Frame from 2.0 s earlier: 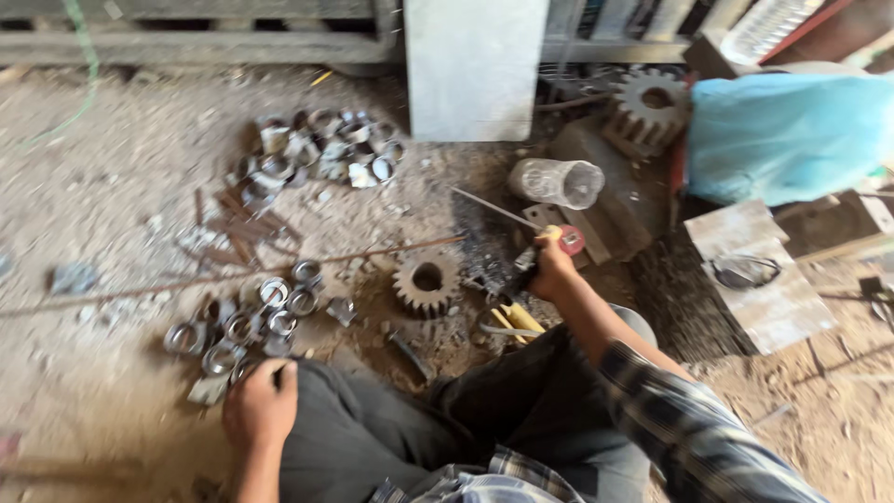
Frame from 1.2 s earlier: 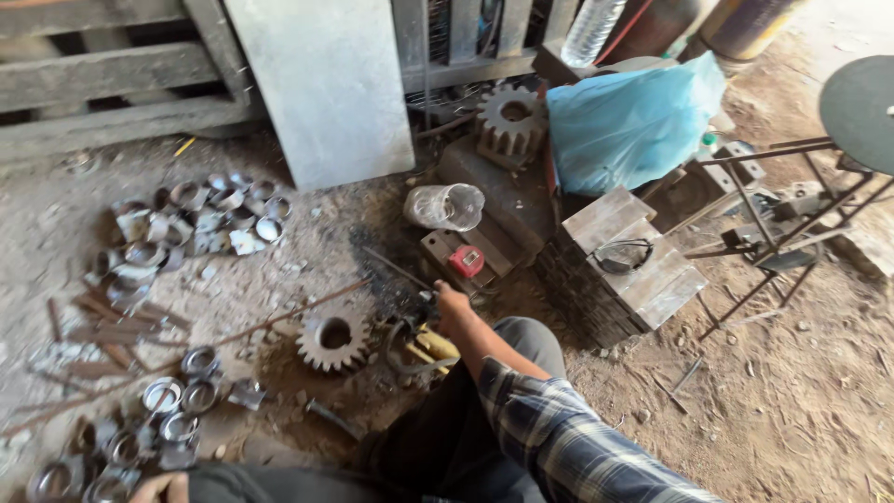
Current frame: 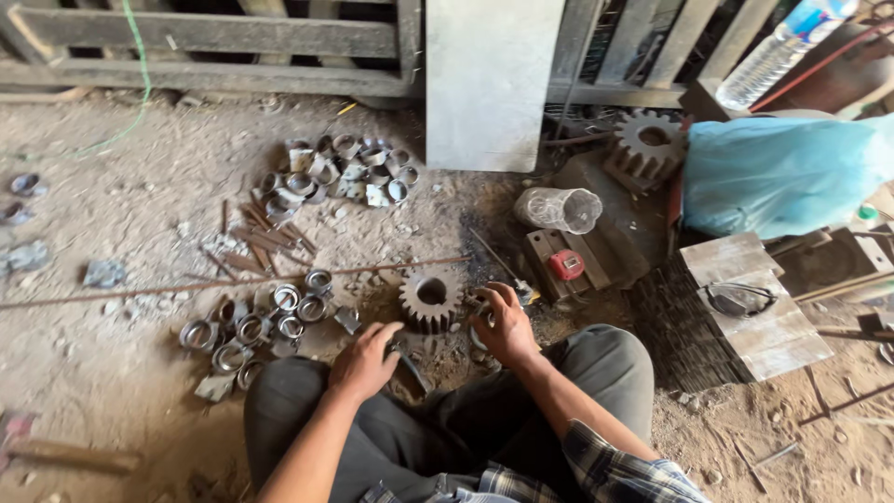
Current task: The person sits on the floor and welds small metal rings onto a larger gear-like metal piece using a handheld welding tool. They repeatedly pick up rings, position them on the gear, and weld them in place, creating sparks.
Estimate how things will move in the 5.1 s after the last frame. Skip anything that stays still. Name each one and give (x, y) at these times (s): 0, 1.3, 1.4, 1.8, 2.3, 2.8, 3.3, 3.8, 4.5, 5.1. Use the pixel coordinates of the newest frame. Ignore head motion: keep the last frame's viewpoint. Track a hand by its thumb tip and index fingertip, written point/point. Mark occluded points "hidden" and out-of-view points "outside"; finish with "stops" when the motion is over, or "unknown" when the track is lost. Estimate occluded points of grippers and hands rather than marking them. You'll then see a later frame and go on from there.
metal ring with square plate: hidden hidden hidden hidden hidden hidden hidden (368, 180) (370, 187) (416, 316)
left hand: (397, 355)/(399, 325) (384, 353)/(377, 314) (383, 353)/(376, 314) (390, 350)/(384, 312) (390, 349)/(383, 308) (387, 346)/(382, 306) (390, 335)/(381, 302) (374, 210)/(380, 186) (375, 197)/(375, 194) (416, 335)/(406, 305)
right hand: (473, 318)/(479, 290) (460, 315)/(466, 285) (461, 315)/(467, 286) (468, 315)/(474, 290) (461, 311)/(463, 292) (448, 301)/(452, 283) (444, 293)/(447, 281) (451, 287)/(453, 277) (449, 290)/(451, 283) (444, 334)/(443, 299)

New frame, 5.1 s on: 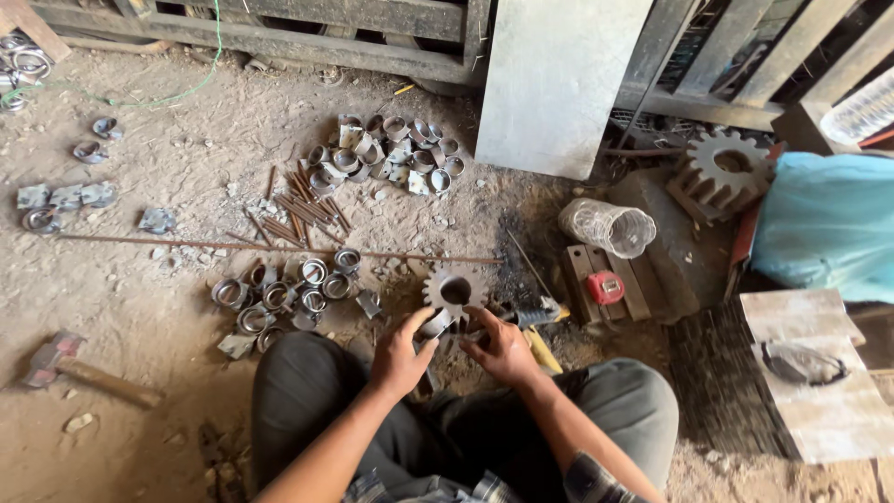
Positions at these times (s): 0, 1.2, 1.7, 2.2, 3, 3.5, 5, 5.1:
metal ring with square plate: (437, 323) (442, 336) (442, 353) (433, 346) (437, 347) (441, 345) (446, 322) (443, 322)
left hand: (434, 341)/(429, 310) (426, 345)/(437, 333) (433, 361)/(440, 342) (422, 347)/(425, 330) (432, 347)/(433, 330) (435, 345)/(436, 326) (283, 233)/(266, 237) (287, 228)/(272, 236)
right hand: (462, 346)/(468, 309) (455, 352)/(456, 325) (456, 365)/(457, 345) (446, 369)/(449, 338) (449, 372)/(455, 338) (451, 370)/(458, 335) (451, 339)/(460, 322) (449, 336)/(458, 318)

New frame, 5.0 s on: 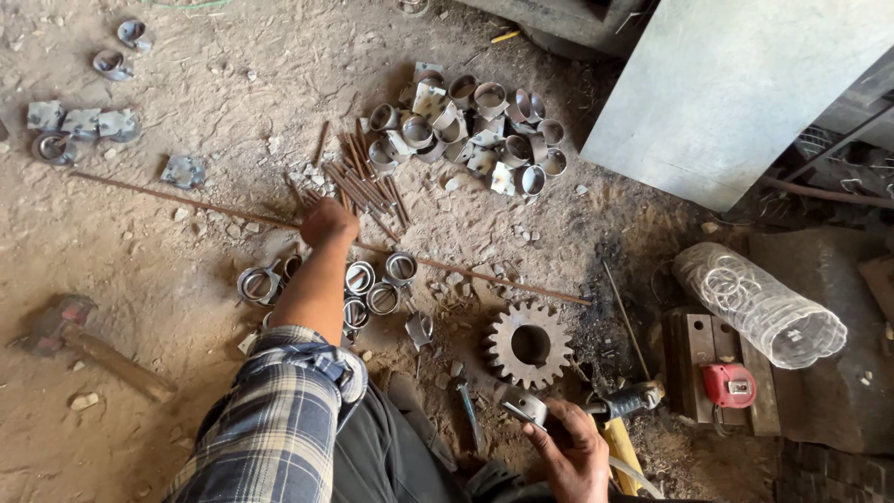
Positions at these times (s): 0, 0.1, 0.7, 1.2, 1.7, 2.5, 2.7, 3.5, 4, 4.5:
metal ring with square plate: (525, 408) (524, 411) (574, 410) (603, 418) (597, 429) (603, 434) (601, 433) (595, 441) (610, 440) (605, 445)
short rusty metal rod: hidden hidden (511, 397) outside outside outside outside (539, 468) outside (559, 497)
left hand: (340, 215)/(320, 216) (345, 211)/(327, 216) (494, 437)/(495, 433) outside outside outside outside (535, 474)/(539, 457) outside (555, 502)/outside
right hand: (527, 427)/(540, 404) (526, 427)/(540, 403) (598, 426)/(579, 413) (629, 435)/(596, 443) (625, 448)/(598, 452) (626, 453)/(602, 452) (626, 456)/(600, 445) (613, 461)/(589, 454) (632, 460)/(604, 453) (627, 465)/(601, 455)

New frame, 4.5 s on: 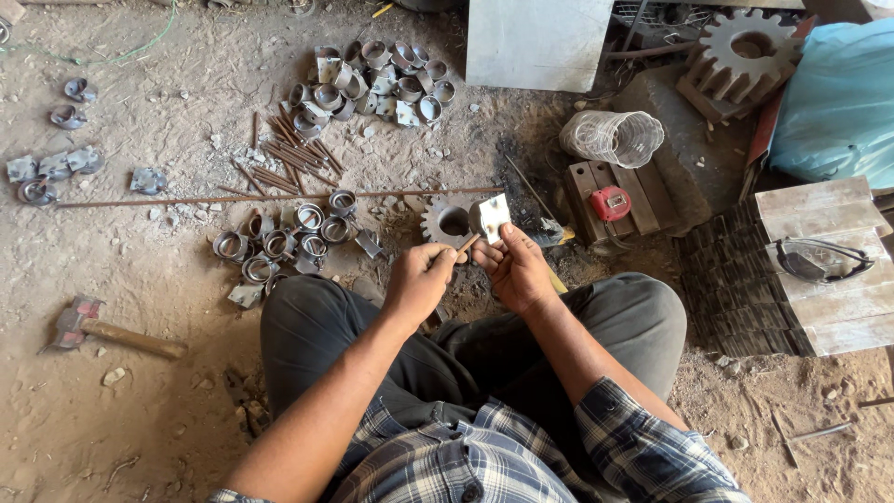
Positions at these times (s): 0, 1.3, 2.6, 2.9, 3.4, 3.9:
metal ring with square plate: (490, 218) (490, 222) (457, 298) (456, 290) (456, 290) (441, 298)
short rusty metal rod: (460, 251) (456, 253) (406, 223) (401, 231) (413, 245) (311, 217)
left hand: (455, 252)/(464, 260) (447, 258)/(455, 265) (402, 231)/(399, 221) (400, 236)/(397, 231) (411, 250)/(411, 243) (316, 224)/(316, 229)
right hand: (509, 225)/(491, 227) (507, 230)/(491, 227) (463, 302)/(464, 286) (454, 304)/(454, 289) (453, 304)/(453, 290) (443, 304)/(441, 288)

